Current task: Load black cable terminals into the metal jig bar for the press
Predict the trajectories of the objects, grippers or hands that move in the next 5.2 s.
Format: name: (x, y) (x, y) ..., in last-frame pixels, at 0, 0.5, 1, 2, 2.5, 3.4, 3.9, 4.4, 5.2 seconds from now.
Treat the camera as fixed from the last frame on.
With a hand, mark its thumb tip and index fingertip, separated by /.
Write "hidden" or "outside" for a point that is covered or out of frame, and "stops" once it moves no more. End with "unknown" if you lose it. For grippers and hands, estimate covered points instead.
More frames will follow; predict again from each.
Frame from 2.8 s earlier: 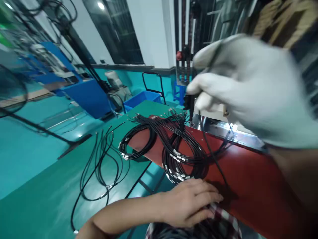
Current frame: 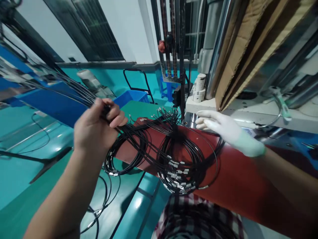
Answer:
black cable bundle with bare metal terminals: (137, 145) hidden outside outside outside outside (316, 212) (315, 208) (307, 203)
metal jig bar: hidden hidden hidden (224, 137) (228, 142) (238, 153) (243, 155) stops

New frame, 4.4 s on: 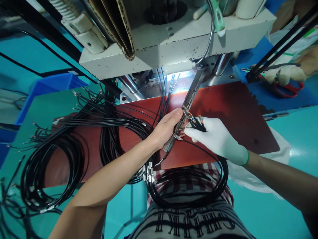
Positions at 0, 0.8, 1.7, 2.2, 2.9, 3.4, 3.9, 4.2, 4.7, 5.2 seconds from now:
black cable bundle with bare metal terminals: (224, 179) (220, 179) (223, 171) (221, 173) (222, 171) (220, 168) (224, 166) (224, 165) (226, 167) (229, 169)
metal jig bar: (185, 110) (184, 108) (180, 107) (179, 106) (181, 109) (184, 108) (182, 109) (180, 108) (184, 113) (185, 113)
left hand: (186, 109)/(185, 121) (187, 111)/(181, 123) (182, 109)/(180, 119) (182, 108)/(178, 120) (182, 110)/(180, 120) (186, 114)/(178, 123) (183, 111)/(179, 121) (181, 109)/(180, 120) (187, 114)/(180, 124) (187, 115)/(183, 122)
right hand: (185, 131)/(187, 134) (181, 129)/(186, 133) (186, 119)/(188, 124) (179, 122)/(187, 130) (186, 116)/(190, 125) (182, 122)/(189, 127) (199, 99)/(196, 108) (186, 111)/(195, 125) (191, 109)/(196, 120) (297, 98)/(238, 111)

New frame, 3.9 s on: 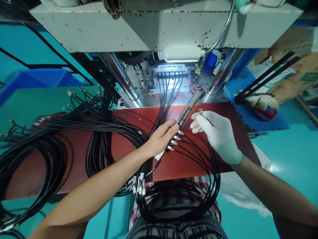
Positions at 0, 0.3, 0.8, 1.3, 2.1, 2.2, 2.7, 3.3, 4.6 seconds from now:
black cable bundle with bare metal terminals: (215, 179) (215, 179) (216, 181) (215, 183) (215, 180) (216, 181) (216, 181) (216, 180) (218, 185)
metal jig bar: (180, 122) (178, 121) (181, 125) (181, 126) (183, 129) (182, 129) (184, 130) (183, 129) (183, 132)
left hand: (181, 124)/(175, 133) (179, 123)/(177, 131) (184, 128)/(176, 135) (184, 128)/(179, 134) (186, 130)/(182, 137) (186, 131)/(181, 138) (187, 133)/(179, 140) stops
right hand: (196, 116)/(192, 122) (183, 125)/(191, 138) (188, 123)/(191, 133) (272, 124)/(227, 128) (193, 130)/(193, 133) (191, 129)/(192, 132) (192, 130)/(193, 133) (198, 127)/(197, 133) (194, 136)/(197, 137)

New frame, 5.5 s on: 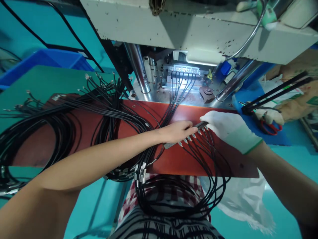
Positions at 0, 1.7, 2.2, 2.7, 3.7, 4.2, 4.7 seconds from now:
black cable bundle with bare metal terminals: (216, 183) (213, 157) (213, 157) (213, 157) (213, 157) (213, 179) (213, 165)
metal jig bar: (188, 133) (200, 124) (200, 124) (200, 124) (200, 124) (205, 122) (204, 97)
black cable bundle with molded ends: (168, 116) (165, 134) (128, 150) (107, 155) stops
second metal jig bar: (185, 70) hidden hidden (163, 100) (176, 102) (180, 103) hidden
left hand: (199, 130)/(189, 136) (190, 93)/(190, 96) (76, 71)/(103, 97) (149, 100)/(147, 95) (168, 99)/(165, 96) (200, 126)/(199, 125) (196, 102)/(196, 101)

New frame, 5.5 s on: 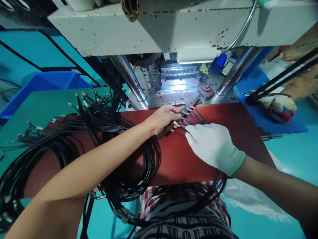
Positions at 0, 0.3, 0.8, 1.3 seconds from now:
right hand: (189, 132)/(191, 135) (180, 127)/(182, 129) (181, 129)/(188, 135) (182, 128)/(188, 134)

